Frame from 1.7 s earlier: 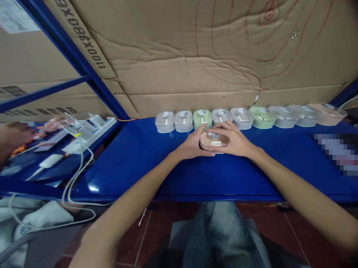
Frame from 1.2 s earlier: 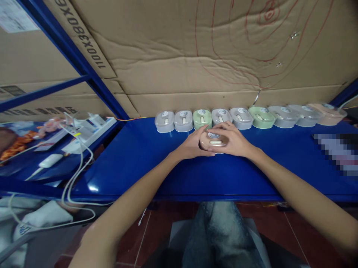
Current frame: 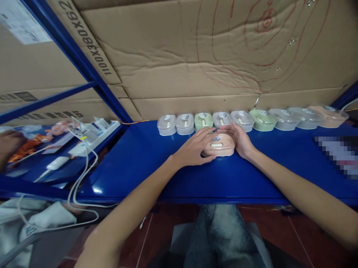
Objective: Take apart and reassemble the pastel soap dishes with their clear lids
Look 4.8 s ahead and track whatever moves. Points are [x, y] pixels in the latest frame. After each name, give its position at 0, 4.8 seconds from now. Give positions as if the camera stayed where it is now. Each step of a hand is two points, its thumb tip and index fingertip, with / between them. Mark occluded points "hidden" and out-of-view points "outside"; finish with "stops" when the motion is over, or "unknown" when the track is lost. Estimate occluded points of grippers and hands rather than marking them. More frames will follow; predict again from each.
pink soap dish with clear lid: [220, 145] [130, 128]
pink slotted soap dish insert: [330, 115] [274, 108]
clear soap dish lid: [331, 112] [276, 109]
gray soap dish with clear lid: [167, 124] [151, 125]
left hand: [215, 158]/[222, 136] [157, 124]/[153, 110]
right hand: [234, 118]/[220, 129] [281, 108]/[281, 97]

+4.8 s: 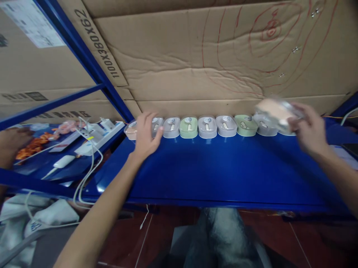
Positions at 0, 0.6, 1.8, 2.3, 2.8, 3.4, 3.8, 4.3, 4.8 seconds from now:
pink slotted soap dish insert: [278, 114] [217, 155] [216, 152] [214, 153] stops
clear soap dish lid: [280, 115] [217, 151] [216, 149] [244, 138] [243, 140] [243, 144] stops
left hand: [163, 126]/[159, 113] [218, 169]/[224, 142] [218, 170]/[215, 135] [215, 170]/[215, 144] [215, 169]/[215, 143] [210, 149]/[214, 139] [208, 144]/[214, 138] [192, 128]/[200, 134] [178, 121]/[182, 136]
right hand: [285, 114]/[285, 103] [223, 166]/[212, 149] [220, 162]/[216, 142] [245, 145]/[241, 134] [246, 151]/[237, 134] [249, 155]/[239, 137] stops

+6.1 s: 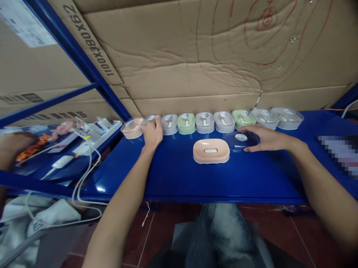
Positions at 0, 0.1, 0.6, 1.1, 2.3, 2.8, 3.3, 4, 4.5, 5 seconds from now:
left hand: [158, 116]/[163, 128] [156, 115]/[161, 128] [120, 116]/[126, 124] [124, 119]/[127, 124] [179, 125]/[177, 136] [213, 165]/[216, 139] [212, 166]/[215, 141] [212, 168]/[215, 140] stops
right hand: [243, 151]/[236, 133] [243, 150]/[236, 133] [243, 151]/[235, 133] [243, 151]/[236, 133] [283, 112]/[282, 125] [234, 152]/[232, 138] [238, 151]/[237, 139] [239, 152]/[239, 141] [220, 161]/[214, 134] [215, 164]/[208, 143]

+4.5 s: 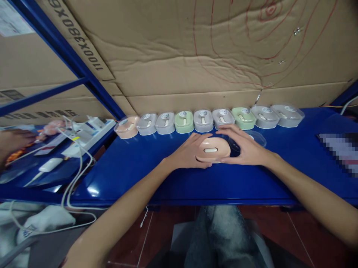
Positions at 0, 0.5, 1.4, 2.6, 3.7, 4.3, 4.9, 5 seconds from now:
pink slotted soap dish insert: [213, 149] [212, 150] [212, 149] [212, 148] [214, 145] [233, 131] [231, 136] [231, 136]
white soap dish base: hidden hidden hidden hidden [214, 159] [213, 151] stops
left hand: [212, 167]/[215, 135] [213, 167]/[216, 136] [212, 165]/[216, 138] [212, 166]/[215, 136] [213, 167]/[208, 124] [213, 168]/[213, 139] [212, 167]/[216, 144] [212, 167]/[216, 145]
right hand: [220, 162]/[214, 133] [214, 164]/[207, 142] [214, 163]/[205, 145] [215, 162]/[208, 147] [218, 156]/[213, 143] [237, 133]/[235, 125] [231, 144]/[230, 129] [231, 145]/[230, 130]

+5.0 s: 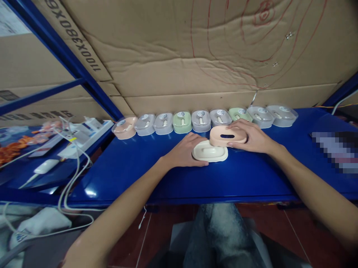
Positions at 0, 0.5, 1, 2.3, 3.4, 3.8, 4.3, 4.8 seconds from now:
pink slotted soap dish insert: [228, 136] [228, 136] [228, 136] [213, 146] stops
white soap dish base: [210, 152] [209, 152] [210, 152] [211, 159] stops
left hand: [210, 167]/[213, 144] [208, 166]/[211, 142] [204, 165]/[205, 144] [207, 160]/[206, 135] stops
right hand: [228, 145]/[227, 130] [228, 148]/[224, 129] [228, 148]/[224, 129] [217, 159]/[211, 144] [215, 162]/[209, 146] [216, 161]/[209, 146] stops

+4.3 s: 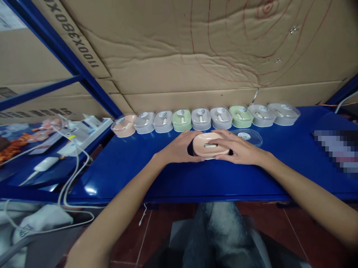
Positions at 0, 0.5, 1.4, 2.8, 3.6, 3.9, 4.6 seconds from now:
clear soap dish lid: [248, 137] [248, 137] [248, 137] [242, 137] [217, 138] [215, 142] [214, 142]
left hand: [205, 162]/[207, 136] [206, 160]/[206, 137] [207, 163]/[209, 136] [207, 162]/[208, 132] [213, 162]/[209, 123] stops
right hand: [216, 159]/[206, 145] [215, 157]/[207, 145] [215, 158]/[206, 146] [238, 149]/[230, 132] [215, 150]/[211, 131] [212, 154]/[207, 137] [210, 156]/[205, 139]

